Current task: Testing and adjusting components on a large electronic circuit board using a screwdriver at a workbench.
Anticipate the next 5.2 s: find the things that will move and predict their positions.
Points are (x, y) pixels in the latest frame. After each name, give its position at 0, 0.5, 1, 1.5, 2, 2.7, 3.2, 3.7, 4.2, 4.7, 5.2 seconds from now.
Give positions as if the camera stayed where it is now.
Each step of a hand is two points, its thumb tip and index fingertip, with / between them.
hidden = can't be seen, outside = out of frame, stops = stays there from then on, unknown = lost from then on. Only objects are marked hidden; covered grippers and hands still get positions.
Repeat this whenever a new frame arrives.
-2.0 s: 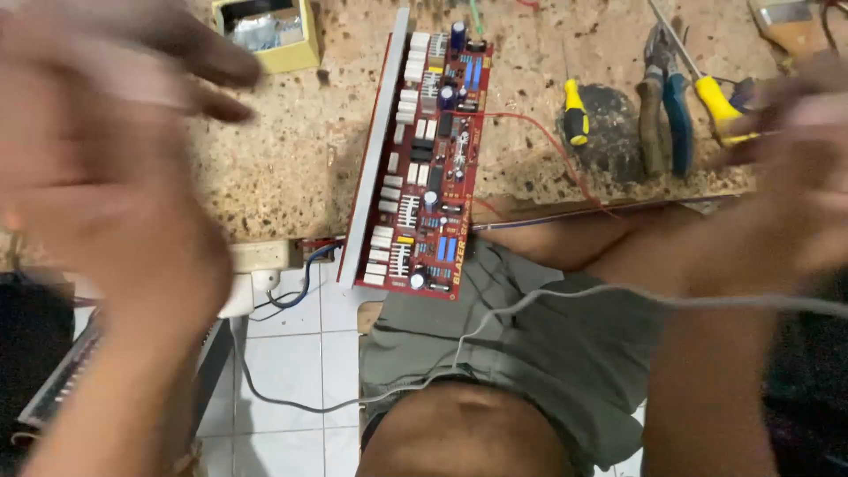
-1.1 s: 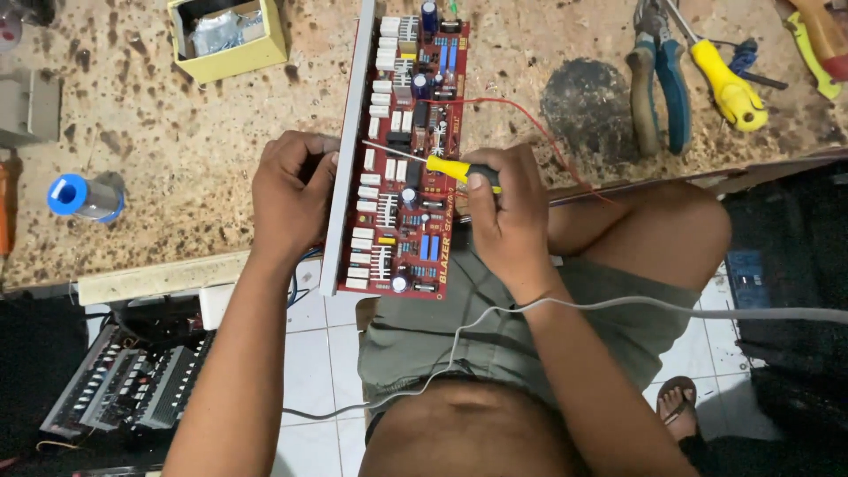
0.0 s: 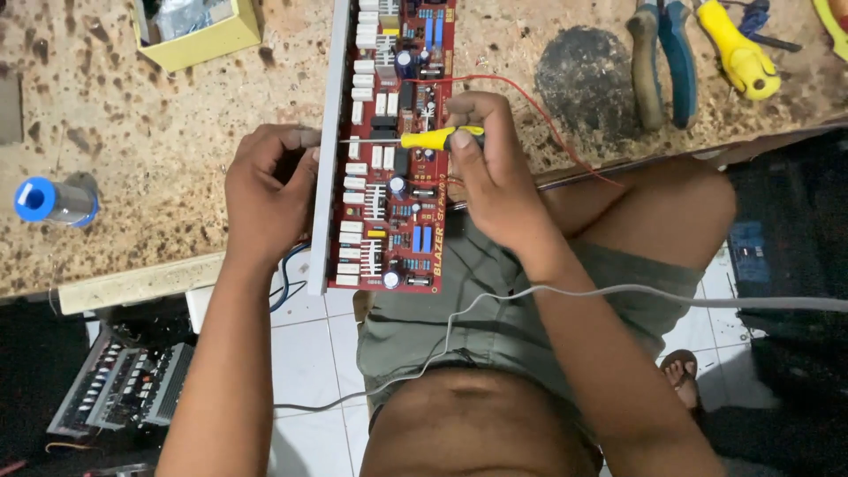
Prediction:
red circuit board with aluminium heatsink: (387, 139) (364, 146) (329, 154) (327, 156) (368, 136) (404, 120) (409, 119) (410, 121) (404, 119) stops
small yellow and black screwdriver: (424, 139) (405, 138) (412, 137) (414, 134) (405, 131) (435, 116) (441, 115) (438, 121) (435, 114) (429, 108) (431, 117)
left hand: (315, 147)/(319, 144) (308, 149)/(306, 141) (302, 181)/(293, 171) (293, 177)/(298, 164) (338, 169)/(315, 159) (339, 159)/(324, 155) (338, 159)/(324, 154) (339, 170)/(326, 153) stops
right hand: (462, 137)/(450, 106) (446, 123)/(434, 110) (457, 112)/(457, 101) (450, 125)/(462, 94) (455, 112)/(455, 73) (474, 102)/(455, 67) (472, 104)/(463, 57) (469, 118)/(452, 64) (463, 94)/(453, 63) (463, 93)/(443, 73) (461, 97)/(452, 53)

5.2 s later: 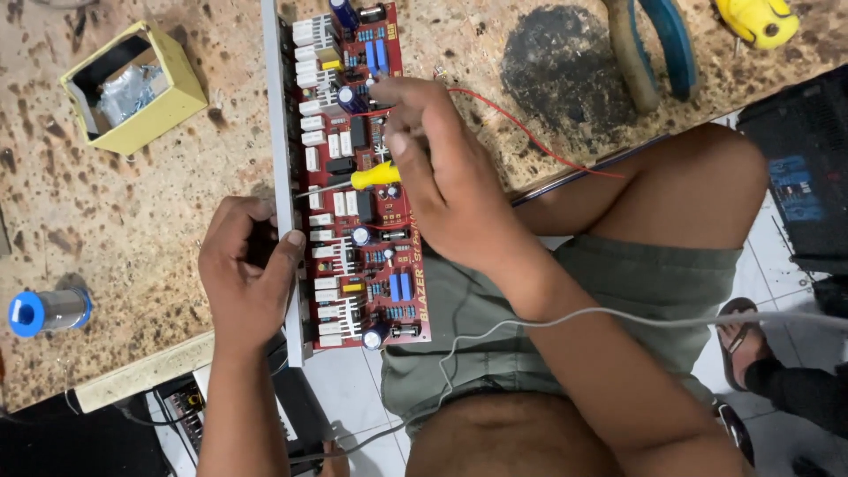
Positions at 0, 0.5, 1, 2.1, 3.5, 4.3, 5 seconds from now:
red circuit board with aluminium heatsink: (347, 178) (353, 177) (270, 163) (316, 181) (314, 177) (339, 177) (337, 178)
small yellow and black screwdriver: (371, 176) (380, 177) (455, 93) (536, 102) (335, 181) (353, 161) (357, 164)
left hand: (294, 232)/(279, 223) (309, 239)/(289, 221) (253, 234)/(271, 212) (270, 239)/(271, 201) (273, 234)/(262, 227) (296, 233)/(269, 256) (296, 234)/(276, 247)
right hand: (400, 146)/(380, 98) (409, 160)/(375, 131) (494, 88)/(485, 54) (596, 106)/(599, 91) (374, 164)/(364, 163) (389, 124)/(380, 83) (389, 138)/(365, 72)

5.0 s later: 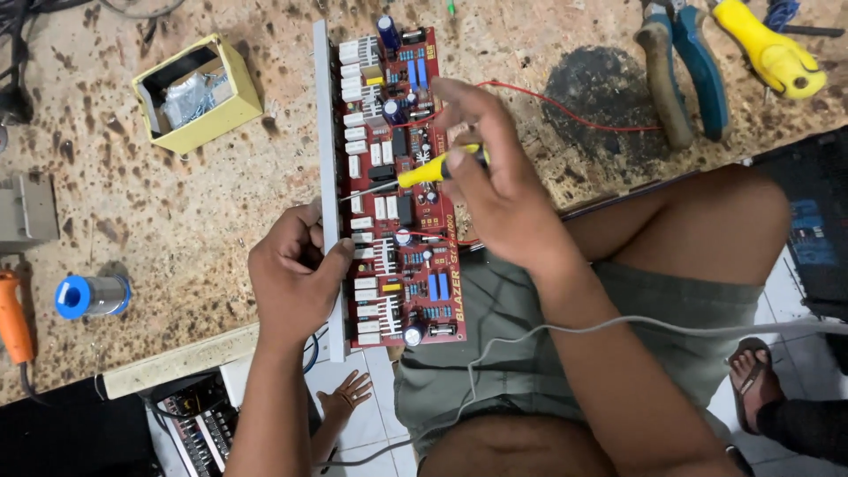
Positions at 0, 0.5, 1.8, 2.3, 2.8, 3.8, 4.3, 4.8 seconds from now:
small yellow and black screwdriver: (419, 174) (419, 171) (416, 168) (424, 176) (412, 179) (427, 172) (431, 169) (440, 170)
left hand: (344, 235)/(325, 246) (347, 236)/(326, 249) (339, 236)/(319, 236) (346, 237)/(331, 228) (345, 237)/(331, 217) (351, 225)/(339, 184) (349, 219)/(340, 203) (331, 209)/(341, 181)
right hand: (451, 152)/(437, 91) (469, 146)/(448, 109) (462, 155)/(436, 125) (455, 142)/(434, 102) (437, 180)/(418, 143) (470, 165)/(478, 108) (474, 171)/(477, 117) (475, 171)/(473, 122)

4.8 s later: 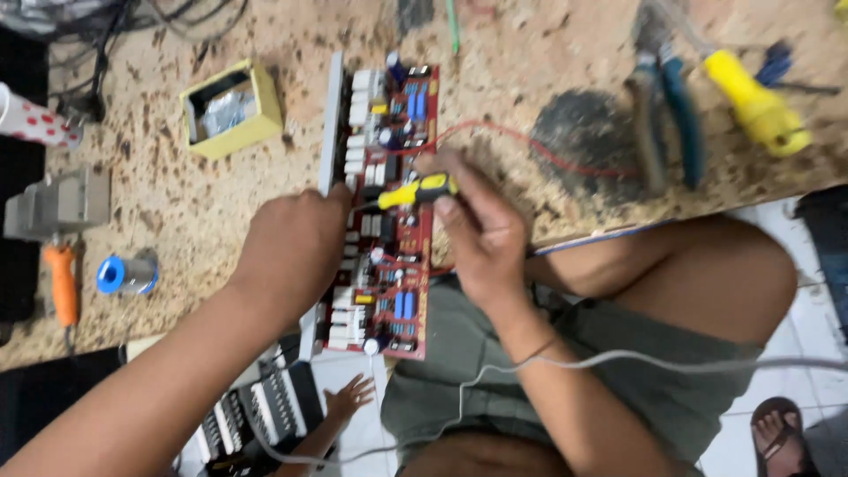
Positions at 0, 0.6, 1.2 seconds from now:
red circuit board with aluminium heatsink: (375, 209) (372, 219) (372, 227)
small yellow and black screwdriver: (400, 196) (391, 218) (385, 211)
left hand: (321, 220)/(335, 195) (322, 226)/(333, 210) (332, 235)/(346, 204)
right hand: (432, 199)/(433, 156) (425, 190)/(410, 142) (402, 194)/(392, 162)

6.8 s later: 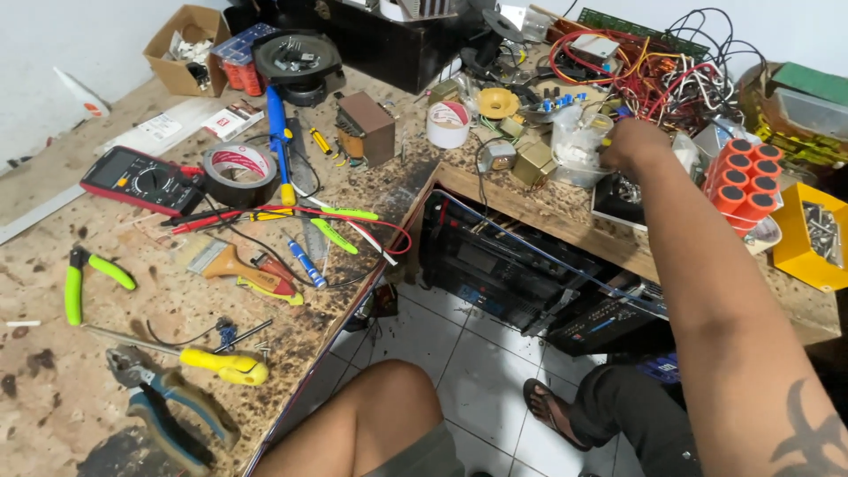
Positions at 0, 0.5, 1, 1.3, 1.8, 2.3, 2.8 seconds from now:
small yellow and black screwdriver: (607, 142) (652, 114) (508, 195) (284, 414) outside outside outside
right hand: (605, 157)/(608, 148) (632, 132)/(626, 121) (474, 210)/(474, 210) (262, 430)/(263, 419) outside outside outside

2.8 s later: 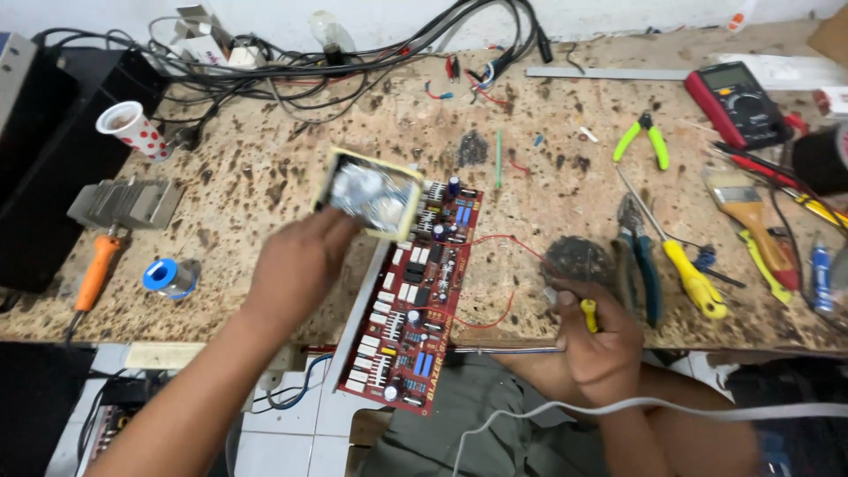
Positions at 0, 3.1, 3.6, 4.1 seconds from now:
right hand: (564, 294)/(556, 283) outside outside outside

